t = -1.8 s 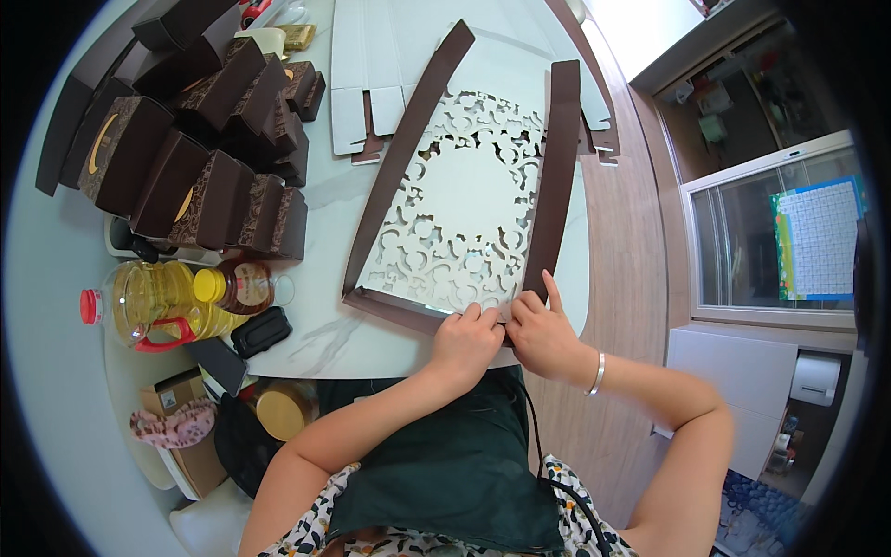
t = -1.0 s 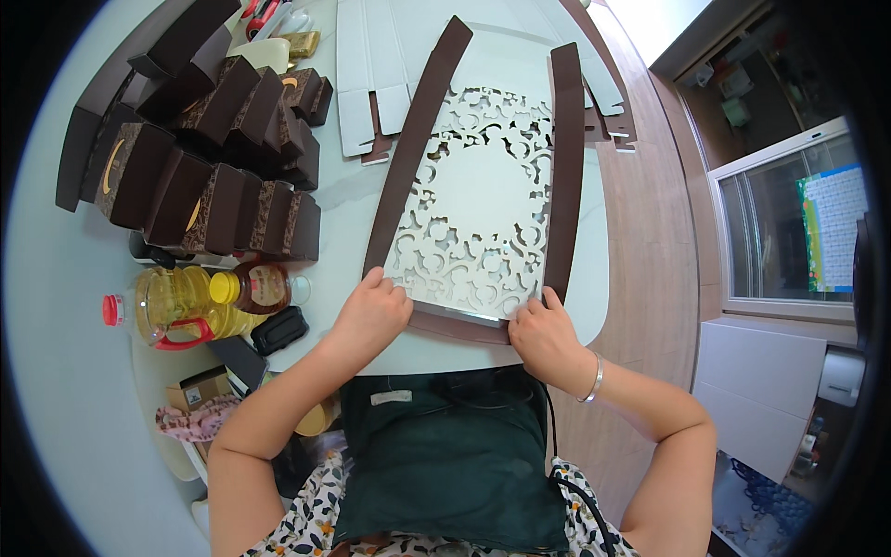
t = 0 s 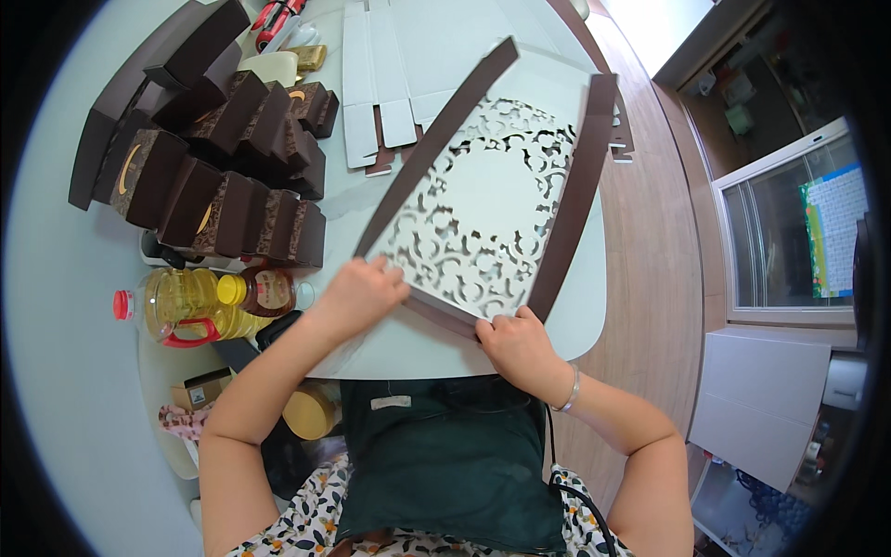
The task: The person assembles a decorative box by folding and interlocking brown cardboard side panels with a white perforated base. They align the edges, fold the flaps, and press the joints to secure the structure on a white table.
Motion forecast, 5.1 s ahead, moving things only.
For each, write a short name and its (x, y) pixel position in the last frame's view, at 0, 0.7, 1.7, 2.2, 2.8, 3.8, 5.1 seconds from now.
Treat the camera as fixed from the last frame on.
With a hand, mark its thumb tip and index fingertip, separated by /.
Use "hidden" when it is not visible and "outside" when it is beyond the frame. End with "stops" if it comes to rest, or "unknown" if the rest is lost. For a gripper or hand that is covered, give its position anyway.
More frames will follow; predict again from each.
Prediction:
brown cardboard box with white perforated base: (491, 192) (471, 178) (509, 183) (508, 194) (511, 200) (492, 191) (467, 155)
left hand: (387, 295)/(386, 293) (414, 319)/(414, 316) (397, 250)/(398, 245) (449, 270)/(455, 264) (447, 271)/(454, 267) (450, 272)/(459, 271) (455, 274)/(463, 275)
right hand: (496, 348)/(494, 341) (472, 285)/(472, 287) (506, 266)/(506, 260) (483, 283)/(506, 280) (482, 267)/(499, 269) (545, 303)/(538, 299) (510, 316)/(511, 312)

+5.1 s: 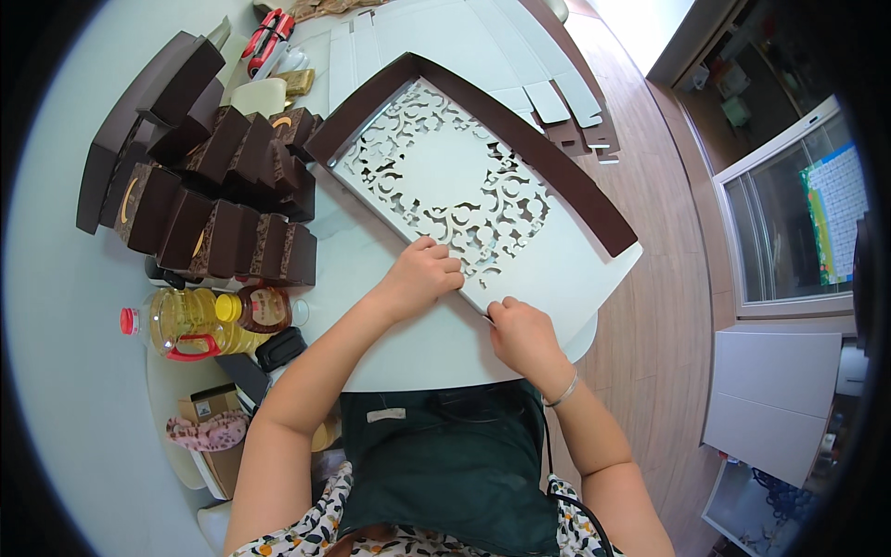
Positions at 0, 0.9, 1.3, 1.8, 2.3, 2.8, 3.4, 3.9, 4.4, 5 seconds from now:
left hand: (441, 287)/(448, 288) (438, 331)/(440, 326) (429, 343)/(419, 329) (428, 352)/(413, 326) (429, 341)/(416, 323) (432, 336)/(412, 322) (417, 326)/(414, 322) (404, 318)/(403, 316) (400, 321)/(404, 315) (387, 310)/(392, 285)
right hand: (498, 325)/(498, 322) (453, 354)/(463, 339) (429, 364)/(439, 350) (564, 251)/(560, 242) (573, 252)/(560, 245) (591, 260)/(560, 253) (581, 258)/(557, 254) (565, 270)/(556, 261) (559, 263)/(553, 258) (552, 275)/(543, 266)

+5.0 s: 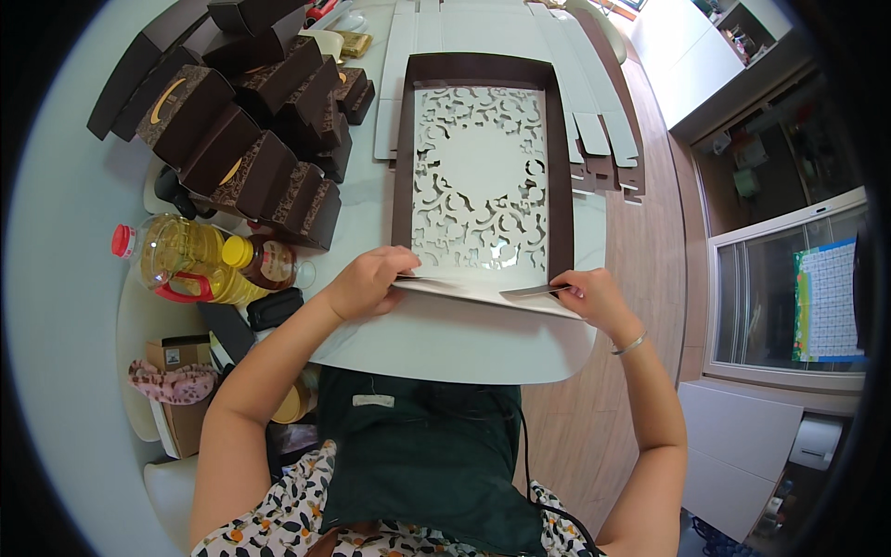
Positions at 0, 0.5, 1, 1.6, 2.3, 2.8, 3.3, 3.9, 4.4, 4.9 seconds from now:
brown cardboard box with white perforated base: (480, 164) (480, 161) (480, 156) (482, 153) (488, 135) (487, 118) stops
left hand: (398, 292)/(414, 268) (408, 266)/(397, 224) (429, 277)/(433, 222) (436, 267)/(433, 212) (474, 236)/(477, 176) (473, 225)/(473, 173) (477, 225)/(473, 175) (469, 222)/(473, 179) (464, 222)/(469, 182) (447, 216)/(458, 191)
right hand: (562, 294)/(556, 284) (546, 287)/(561, 285) (547, 261)/(553, 270) (548, 280)/(552, 263) (549, 246)/(552, 232) (565, 215)/(572, 220) (553, 187)/(558, 190) (549, 189)/(551, 181) (512, 223)/(490, 185) (477, 200)/(501, 200)

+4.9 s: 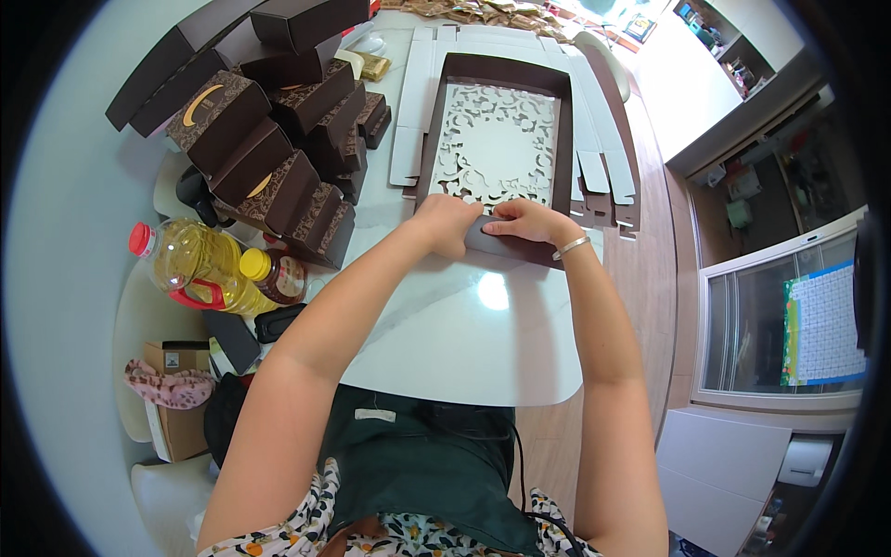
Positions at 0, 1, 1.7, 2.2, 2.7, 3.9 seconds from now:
brown cardboard box with white perforated base: (497, 149) (520, 176) (521, 176) (520, 176) (523, 181) (514, 192)
left hand: (454, 244)/(466, 221) (461, 265)/(481, 235) (462, 267)/(481, 240) (465, 271)/(482, 245) (457, 278)/(471, 257) (421, 227)/(415, 234)
right hand: (485, 231)/(506, 232) (480, 248)/(473, 251) (490, 262)/(478, 261) (487, 262)/(479, 262) (491, 259)/(481, 263) (476, 263)/(492, 272)

